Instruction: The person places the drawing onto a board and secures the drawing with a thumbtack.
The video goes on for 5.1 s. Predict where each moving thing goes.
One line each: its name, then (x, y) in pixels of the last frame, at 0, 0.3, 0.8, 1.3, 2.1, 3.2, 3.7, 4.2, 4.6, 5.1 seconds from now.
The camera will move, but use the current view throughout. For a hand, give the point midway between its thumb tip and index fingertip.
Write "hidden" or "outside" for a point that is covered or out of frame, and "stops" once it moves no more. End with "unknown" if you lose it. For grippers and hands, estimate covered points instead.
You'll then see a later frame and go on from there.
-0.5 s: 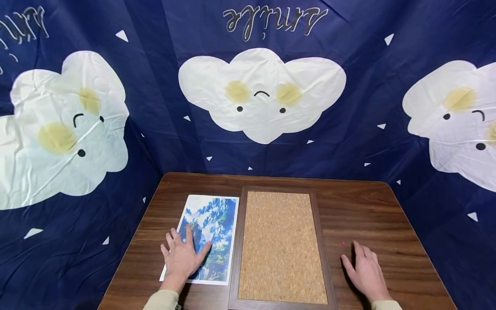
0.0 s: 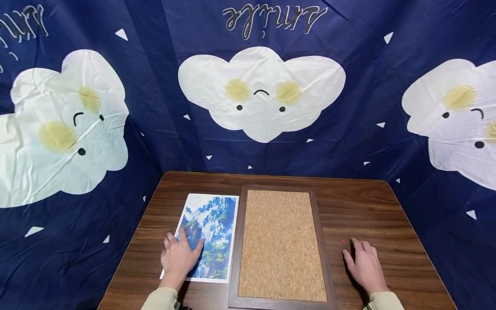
left hand: (183, 235) (182, 237) (180, 238) (178, 238) (176, 238) (166, 241) (166, 239) stops

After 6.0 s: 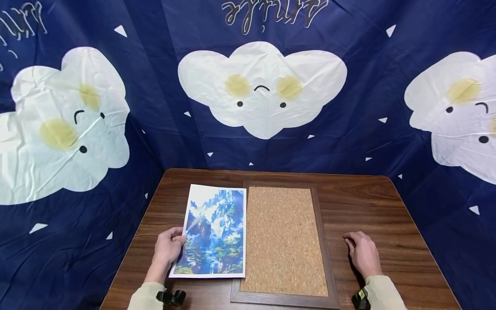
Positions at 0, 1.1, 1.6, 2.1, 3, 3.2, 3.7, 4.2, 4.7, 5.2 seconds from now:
blue landscape drawing: (214, 230) (224, 231) (229, 231) (235, 234) (244, 236) (246, 236) (250, 236) (254, 235) (258, 236) (260, 236)
left hand: (177, 235) (187, 237) (192, 236) (198, 237) (207, 237) (209, 237) (215, 237) (219, 237) (222, 237) (224, 238)

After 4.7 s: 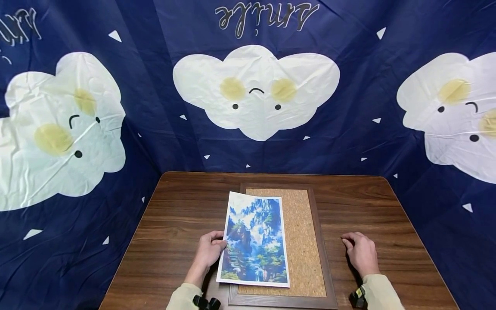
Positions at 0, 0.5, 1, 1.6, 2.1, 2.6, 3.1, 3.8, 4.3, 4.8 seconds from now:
blue landscape drawing: (255, 238) (258, 237) (260, 237) (265, 236) (268, 236) (271, 237) (274, 237) (279, 238) stops
left hand: (219, 240) (222, 241) (225, 241) (230, 241) (233, 241) (236, 241) (239, 240) (242, 237) stops

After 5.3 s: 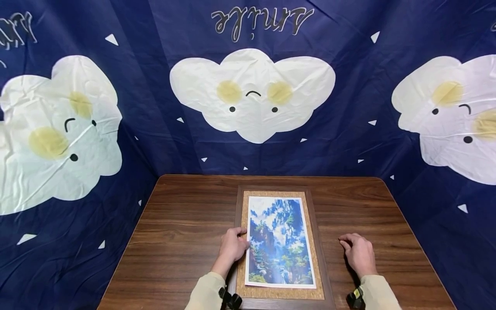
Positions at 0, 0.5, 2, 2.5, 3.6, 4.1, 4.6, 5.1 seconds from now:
pink thumbtack: (339, 239) (335, 237) (304, 216) (297, 212) (286, 207) (283, 206) (281, 205) (279, 202)
right hand: (336, 242) (332, 241) (300, 217) (291, 214) (280, 208) (277, 207) (275, 205) (272, 203)

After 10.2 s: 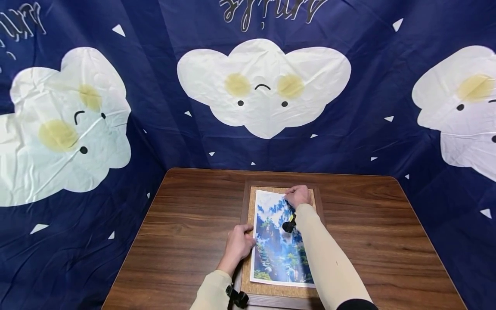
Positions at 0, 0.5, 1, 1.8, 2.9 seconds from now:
right hand: (279, 197) (279, 197) (280, 197) (283, 197) (315, 218)

